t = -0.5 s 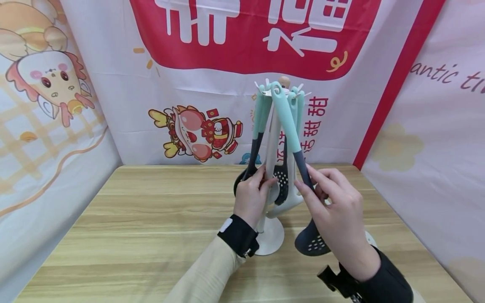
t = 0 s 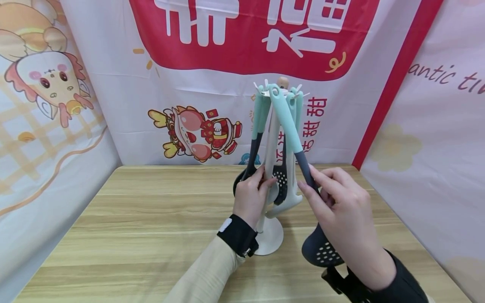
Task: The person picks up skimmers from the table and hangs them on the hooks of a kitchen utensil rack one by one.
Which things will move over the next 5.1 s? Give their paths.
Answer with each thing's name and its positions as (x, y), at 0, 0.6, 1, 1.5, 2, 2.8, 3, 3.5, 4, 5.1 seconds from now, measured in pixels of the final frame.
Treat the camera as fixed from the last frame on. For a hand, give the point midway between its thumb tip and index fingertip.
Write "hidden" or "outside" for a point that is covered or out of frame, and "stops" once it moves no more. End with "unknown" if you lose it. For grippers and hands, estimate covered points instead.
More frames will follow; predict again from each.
dark gray skimmer with mint handle: (305, 167) (297, 169) (289, 166) (282, 163) (280, 162) (270, 156) stops
right hand: (299, 179) (291, 182) (284, 184) (278, 184) (277, 187) (326, 191) (331, 200) (335, 213) (335, 221) (339, 191)

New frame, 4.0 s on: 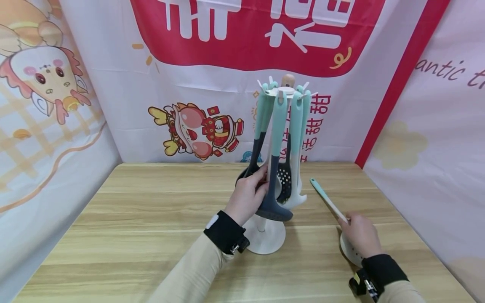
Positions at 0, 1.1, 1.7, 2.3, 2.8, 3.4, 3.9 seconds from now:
white skimmer with mint handle: (339, 214) hidden (326, 165) (311, 165) (308, 167) (303, 171) (291, 169)
right hand: (339, 220) (345, 191) (326, 194) (315, 195) (312, 198) (304, 200) (288, 205)

